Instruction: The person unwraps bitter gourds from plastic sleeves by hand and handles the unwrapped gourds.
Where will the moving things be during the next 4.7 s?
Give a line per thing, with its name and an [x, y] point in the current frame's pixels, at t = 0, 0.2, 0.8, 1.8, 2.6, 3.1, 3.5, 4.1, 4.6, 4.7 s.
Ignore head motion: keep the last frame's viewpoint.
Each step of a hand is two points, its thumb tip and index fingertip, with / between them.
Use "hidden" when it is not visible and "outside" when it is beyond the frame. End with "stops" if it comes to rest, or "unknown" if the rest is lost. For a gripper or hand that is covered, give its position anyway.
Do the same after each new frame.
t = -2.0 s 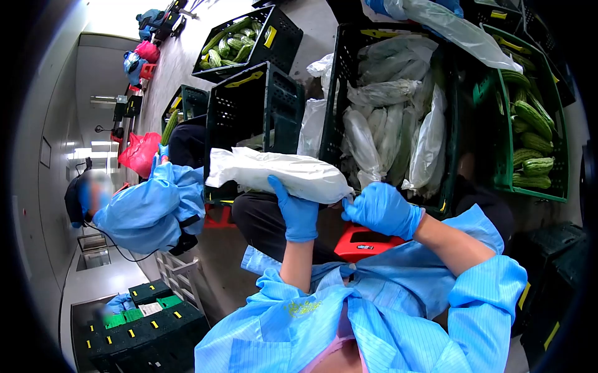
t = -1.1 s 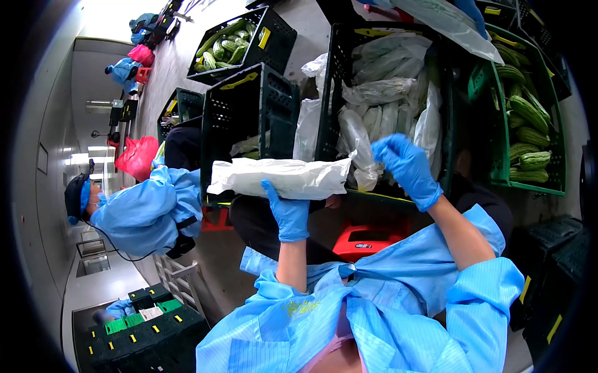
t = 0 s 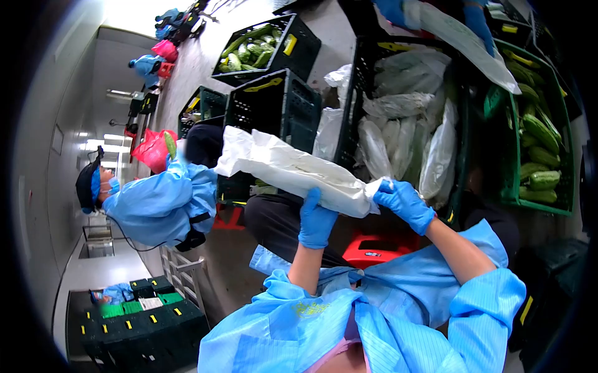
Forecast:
white plastic sleeve: [297, 172] [294, 169] [292, 151] [284, 141] [290, 138] [299, 147] [309, 139] [316, 133] [313, 136] [313, 137]
left hand: [314, 190]/[319, 173] [318, 192]/[319, 172] [277, 196]/[299, 170] [267, 157]/[289, 140] [270, 159]/[298, 140] [270, 154]/[295, 139] [273, 159]/[302, 139] [281, 154]/[310, 137] [282, 156]/[311, 141] [283, 158]/[313, 142]
right hand: [373, 193]/[373, 195] [378, 187]/[372, 199] [341, 221]/[338, 218] [349, 223]/[363, 198] [352, 215]/[361, 195] [354, 239]/[359, 207] [368, 222]/[371, 203] [366, 221]/[373, 210] [361, 223]/[365, 214] [353, 227]/[357, 217]

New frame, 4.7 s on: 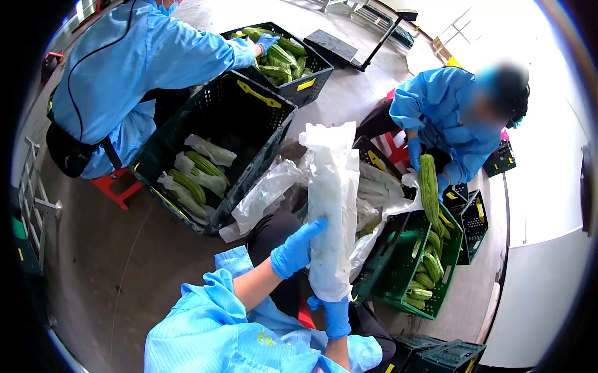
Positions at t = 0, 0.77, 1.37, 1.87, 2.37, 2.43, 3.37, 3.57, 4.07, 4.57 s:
white plastic sleeve: [332, 210] [329, 209] [337, 211] [339, 213] [338, 219] [335, 221] [343, 262] [357, 272] [402, 293] [422, 345]
left hand: [320, 220]/[336, 217] [317, 217]/[332, 216] [330, 228]/[336, 218] [321, 222]/[338, 225] [323, 214]/[341, 214] [319, 210]/[339, 207] [321, 211]/[339, 208] [341, 229]/[350, 222] [383, 264]/[383, 247] [418, 356]/[426, 332]
right hand: [316, 291]/[318, 283] [317, 287]/[338, 273] [322, 285]/[341, 274] [310, 287]/[323, 272] [313, 290]/[322, 277] [315, 291]/[323, 279] [305, 315]/[317, 298] [305, 318]/[317, 300] [322, 314]/[328, 295] [347, 301]/[340, 287]

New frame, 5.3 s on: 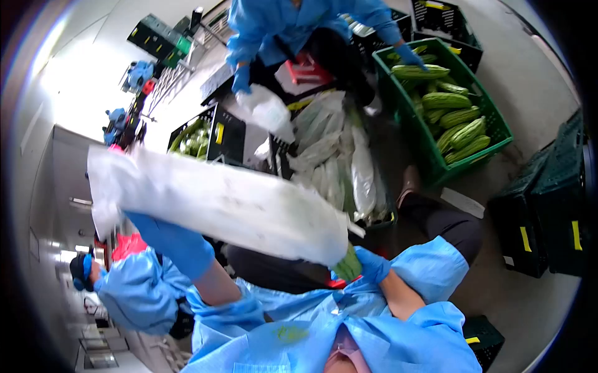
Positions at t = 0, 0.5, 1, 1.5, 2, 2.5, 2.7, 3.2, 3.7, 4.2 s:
white plastic sleeve: [220, 203] [181, 198] [254, 209] [266, 201] stops
plump light green bitter gourd: [336, 250] [336, 209] [329, 217] [308, 233] [304, 236] [299, 236] [289, 244] [291, 251] [297, 243] [293, 247]
left hand: [130, 209]/[123, 176] [143, 202]/[139, 198] [246, 207]/[220, 194] [291, 232]/[296, 220] [286, 236]/[297, 225] [284, 237]/[300, 224] [275, 237]/[287, 221] [276, 237]/[289, 222] [273, 238]/[295, 227] [266, 239]/[292, 223]
right hand: [341, 250]/[326, 259] [363, 229]/[336, 239] [351, 238]/[336, 243] [330, 253]/[327, 252] [322, 263]/[328, 253] [318, 267]/[329, 249] [314, 273]/[321, 250] [317, 274]/[315, 262] [316, 274]/[322, 247] [320, 257]/[314, 266]

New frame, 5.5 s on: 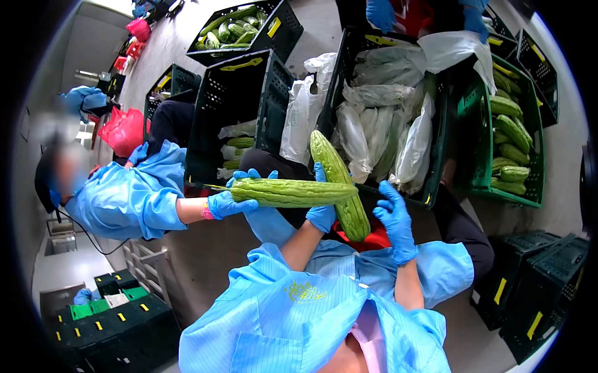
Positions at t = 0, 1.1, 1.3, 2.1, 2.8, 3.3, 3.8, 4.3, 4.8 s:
plump light green bitter gourd: [338, 181] [338, 167] [349, 184] [352, 187] [349, 205] [367, 210] [365, 210] [367, 207] [366, 190]
ridged green bitter gourd: [293, 193] [346, 200] [381, 183] [510, 165] [509, 161] stops
left hand: [315, 170]/[342, 168] [324, 169]/[346, 165] [331, 165]/[354, 167] [328, 161]/[365, 165] [354, 195]/[378, 206] [362, 187]/[378, 197] [363, 187]/[378, 195] [348, 174]/[377, 188] [349, 174]/[362, 173]
right hand: [371, 212]/[382, 186] [330, 203]/[337, 189] [388, 184]/[365, 185] [518, 161]/[512, 157] [364, 144]/[345, 152] [381, 153]/[382, 160] [376, 157]/[381, 160] [388, 172]/[390, 166] [370, 182]/[375, 171]

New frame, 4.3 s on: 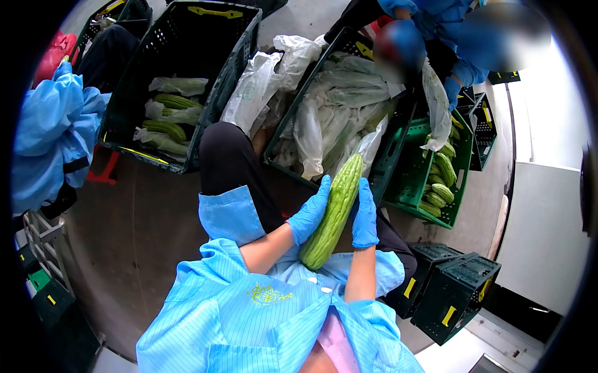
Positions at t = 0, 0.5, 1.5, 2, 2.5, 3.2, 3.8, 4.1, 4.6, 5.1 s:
plump light green bitter gourd: [334, 213] [335, 195] [324, 192] [316, 193] [311, 192] [320, 165] [339, 194] [334, 192] [328, 189] [333, 188]
left hand: [328, 178]/[345, 195] [325, 177]/[330, 177] [311, 166]/[335, 174] [307, 166]/[342, 173] [312, 180]/[351, 192] [322, 175]/[328, 164] [325, 168]/[343, 176] [327, 169]/[338, 170] [328, 175]/[328, 164] [310, 162]/[324, 163]
right hand: [364, 184]/[357, 176] [341, 188]/[342, 178] [357, 189]/[339, 183] [347, 198]/[332, 194] [345, 200]/[334, 200] [319, 208]/[342, 187] [363, 218]/[327, 211] [359, 219]/[326, 214] stops

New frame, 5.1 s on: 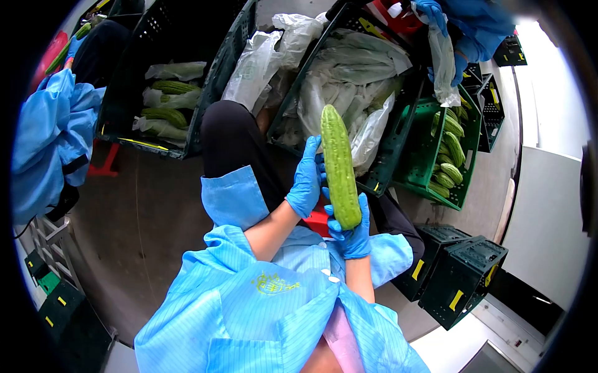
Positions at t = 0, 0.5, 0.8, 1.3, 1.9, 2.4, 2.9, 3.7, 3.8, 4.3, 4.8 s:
plump light green bitter gourd: [340, 167] [351, 169] [358, 170] [437, 176] [467, 188] [465, 180] [463, 173] stops
left hand: [315, 140]/[330, 141] [327, 142]/[341, 142] [341, 155]/[347, 152] [341, 152]/[333, 154] [338, 151]/[330, 154] [334, 153]/[330, 153] [335, 153]/[331, 153] [344, 149]/[334, 155] [345, 149]/[333, 156] [352, 153]/[337, 155] [355, 153]/[354, 149]
right hand: [365, 196]/[329, 192] [372, 199]/[335, 190] [383, 200]/[352, 187] [448, 201]/[429, 186] [476, 193]/[471, 195] [459, 183]/[466, 169] [450, 171]/[451, 159] [451, 170]/[459, 160] [456, 159]/[457, 152] [439, 138]/[438, 123] [400, 97]/[389, 96]

